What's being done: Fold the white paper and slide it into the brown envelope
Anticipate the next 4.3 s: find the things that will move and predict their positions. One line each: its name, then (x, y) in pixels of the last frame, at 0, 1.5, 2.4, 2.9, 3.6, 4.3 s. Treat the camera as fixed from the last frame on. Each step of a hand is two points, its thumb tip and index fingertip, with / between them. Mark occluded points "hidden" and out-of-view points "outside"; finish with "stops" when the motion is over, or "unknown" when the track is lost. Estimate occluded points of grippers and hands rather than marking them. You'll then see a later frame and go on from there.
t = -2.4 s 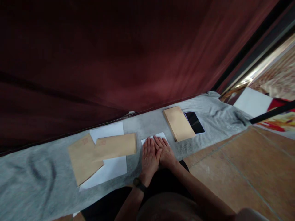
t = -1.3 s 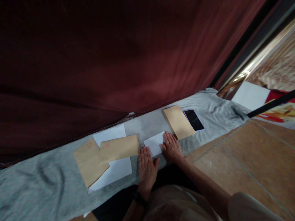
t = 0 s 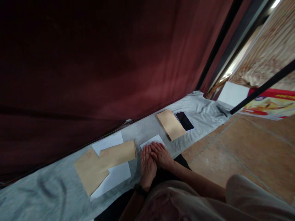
folded white paper: (153, 146) (143, 140) (147, 148) stops
brown envelope: (118, 155) (118, 155) (118, 155) (118, 155) (133, 165) (138, 162)
left hand: (150, 158)/(150, 147) (145, 164)/(138, 155) (151, 160)/(148, 151) (135, 156)/(135, 152) (147, 171)/(137, 152) (148, 168)/(143, 150)
right hand: (152, 154)/(150, 147) (154, 142)/(151, 144) (152, 150)/(150, 142) (153, 149)/(150, 142) (150, 160)/(145, 160) (150, 156)/(151, 156)

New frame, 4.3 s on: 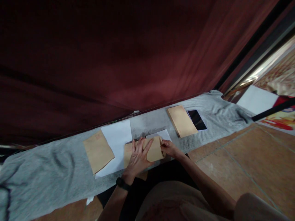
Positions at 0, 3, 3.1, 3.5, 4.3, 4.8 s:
folded white paper: (159, 136) (159, 136) (159, 136) (159, 139) (168, 128) (162, 142)
brown envelope: (144, 152) (148, 155) (147, 155) (138, 152) stops
left hand: (153, 160)/(151, 141) (149, 162)/(152, 146) (147, 160)/(149, 146) (141, 159)/(134, 144) stops

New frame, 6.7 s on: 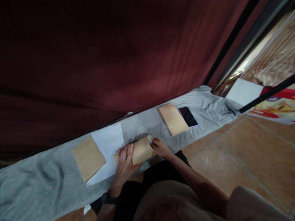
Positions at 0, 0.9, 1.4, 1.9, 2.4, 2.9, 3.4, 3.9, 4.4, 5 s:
brown envelope: (136, 152) (139, 133) (140, 134) (143, 135) stops
left hand: (140, 160)/(132, 145) (133, 149)/(127, 144) (148, 148)/(146, 146) (142, 148)/(139, 144) (144, 151)/(142, 143) (141, 155)/(144, 148) (144, 150)/(145, 144) (145, 125)/(143, 118) (148, 130)/(148, 123) (153, 145)/(154, 137)
right hand: (150, 146)/(150, 148) (154, 139)/(154, 139) unknown

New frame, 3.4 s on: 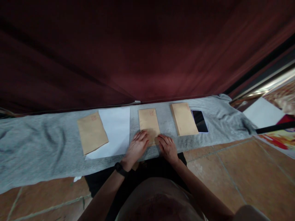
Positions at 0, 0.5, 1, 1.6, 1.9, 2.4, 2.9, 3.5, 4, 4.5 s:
left hand: (148, 140)/(150, 135) (153, 117)/(154, 110) (155, 123)/(157, 116) (157, 139)/(161, 132) (158, 150)/(159, 138) (149, 149)/(150, 142) (147, 145)/(149, 143) (147, 144)/(148, 144) (148, 146)/(148, 143) (149, 147)/(149, 144)
right hand: (160, 143)/(156, 138) (159, 144)/(155, 138) (159, 144)/(155, 138) (160, 145)/(156, 139) (162, 145)/(156, 141) (160, 146)/(156, 142) (159, 142)/(157, 141) (157, 140)/(154, 138) (147, 123)/(145, 116) (148, 141)/(143, 132)

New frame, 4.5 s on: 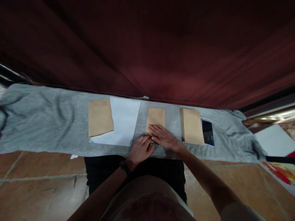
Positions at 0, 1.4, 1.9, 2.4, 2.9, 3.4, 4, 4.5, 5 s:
left hand: (153, 145)/(153, 142) (153, 143)/(159, 138) (150, 145)/(155, 142) (150, 144)/(155, 141) (149, 146)/(155, 143) (148, 147)/(154, 141) (149, 149)/(151, 140) (152, 151)/(156, 141) (149, 146)/(151, 139)
right hand: (152, 139)/(149, 129) (160, 143)/(156, 143) (160, 143)/(157, 143) (160, 142)/(158, 142) (161, 141)/(159, 141) (152, 152)/(153, 141) (162, 151)/(161, 141) (155, 151)/(156, 141) (162, 151)/(163, 141)

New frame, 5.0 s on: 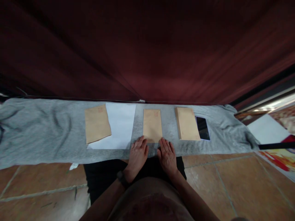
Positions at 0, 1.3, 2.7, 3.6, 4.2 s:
left hand: (147, 147)/(148, 140) (153, 139)/(152, 135) (161, 125)/(163, 118) (161, 151)/(166, 141) (162, 159)/(165, 146)
right hand: (160, 150)/(160, 141) (157, 140)/(153, 144) (161, 150)/(157, 144) (164, 149)/(161, 145) (160, 150)/(157, 141)

